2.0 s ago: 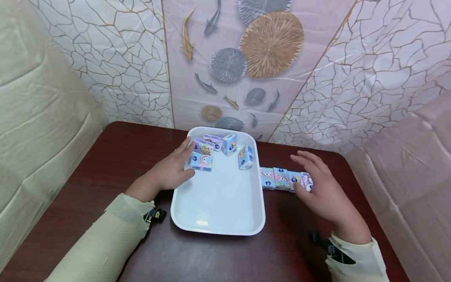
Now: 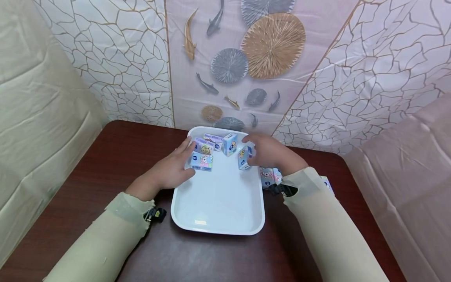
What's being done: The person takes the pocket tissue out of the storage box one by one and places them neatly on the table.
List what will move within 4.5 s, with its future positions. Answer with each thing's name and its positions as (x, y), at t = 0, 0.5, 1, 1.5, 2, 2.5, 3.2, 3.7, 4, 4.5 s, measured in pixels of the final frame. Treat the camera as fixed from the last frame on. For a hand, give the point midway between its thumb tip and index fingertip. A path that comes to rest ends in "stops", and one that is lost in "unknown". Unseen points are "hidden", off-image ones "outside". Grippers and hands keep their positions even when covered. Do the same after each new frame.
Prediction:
blue tissue pack with yellow cartoon: (244, 157) (242, 157) (242, 159) (241, 160) (241, 155) (245, 151) (259, 158) (271, 172) (278, 181) (273, 197)
right hand: (249, 151) (245, 153) (245, 156) (249, 160) (249, 153) (252, 150) (264, 158) (278, 170) (283, 180) (276, 196)

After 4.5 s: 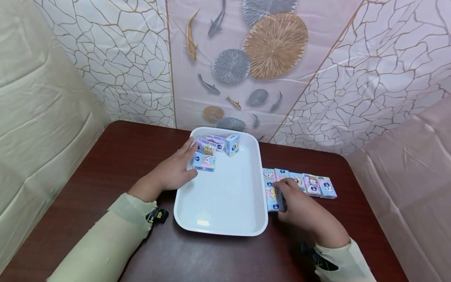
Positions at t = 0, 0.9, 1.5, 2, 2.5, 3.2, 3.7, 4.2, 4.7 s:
blue tissue pack with yellow cartoon: (275, 198) (273, 204) (268, 206) stops
right hand: (278, 197) (276, 201) (273, 193) (253, 183) (227, 175) (212, 163) stops

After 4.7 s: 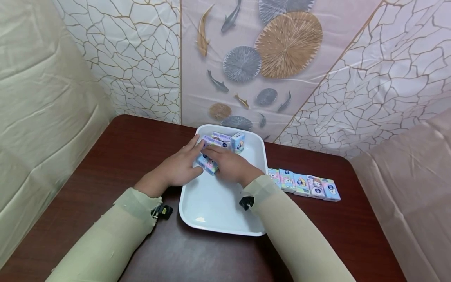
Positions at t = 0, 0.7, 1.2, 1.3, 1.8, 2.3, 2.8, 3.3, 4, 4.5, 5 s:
blue-pink tissue pack with white cartoon: (207, 164) (207, 163) (208, 159) (209, 158) (212, 153) (222, 142) (233, 142) (256, 153) (283, 175) (295, 187) (298, 197)
right hand: (215, 159) (215, 160) (215, 156) (216, 154) (218, 150) (227, 139) (237, 139) (260, 151) (287, 173) (299, 187) (301, 196)

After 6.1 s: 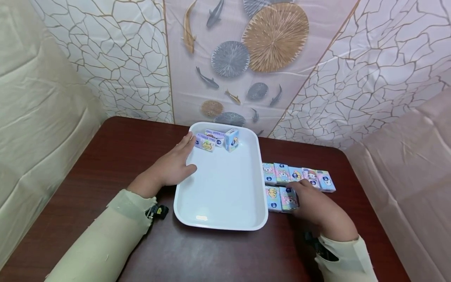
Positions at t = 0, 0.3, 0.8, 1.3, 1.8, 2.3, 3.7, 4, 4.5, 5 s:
right hand: (290, 199) (289, 200) (289, 200) (289, 193) (283, 180) (271, 168) (242, 141) (240, 138) (237, 139) (234, 140)

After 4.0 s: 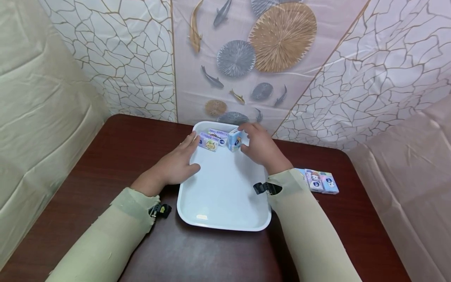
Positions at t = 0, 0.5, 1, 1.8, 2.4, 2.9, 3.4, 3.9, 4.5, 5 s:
light blue tissue pack with dark blue cartoon: (235, 140) (235, 141) (234, 142) (234, 143) (233, 145) (238, 144) (252, 148) (276, 161) (299, 178) (309, 192)
right hand: (244, 138) (240, 139) (238, 140) (236, 141) (237, 143) (241, 139) (257, 140) (281, 150) (305, 166) (317, 180)

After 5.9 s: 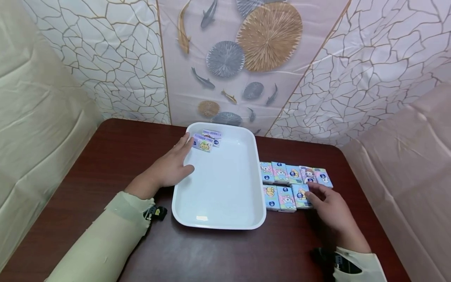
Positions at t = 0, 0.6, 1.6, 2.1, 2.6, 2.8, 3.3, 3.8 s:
right hand: (309, 186) (308, 187) (307, 180) (278, 173) (252, 159) (244, 156) (225, 151) (216, 143)

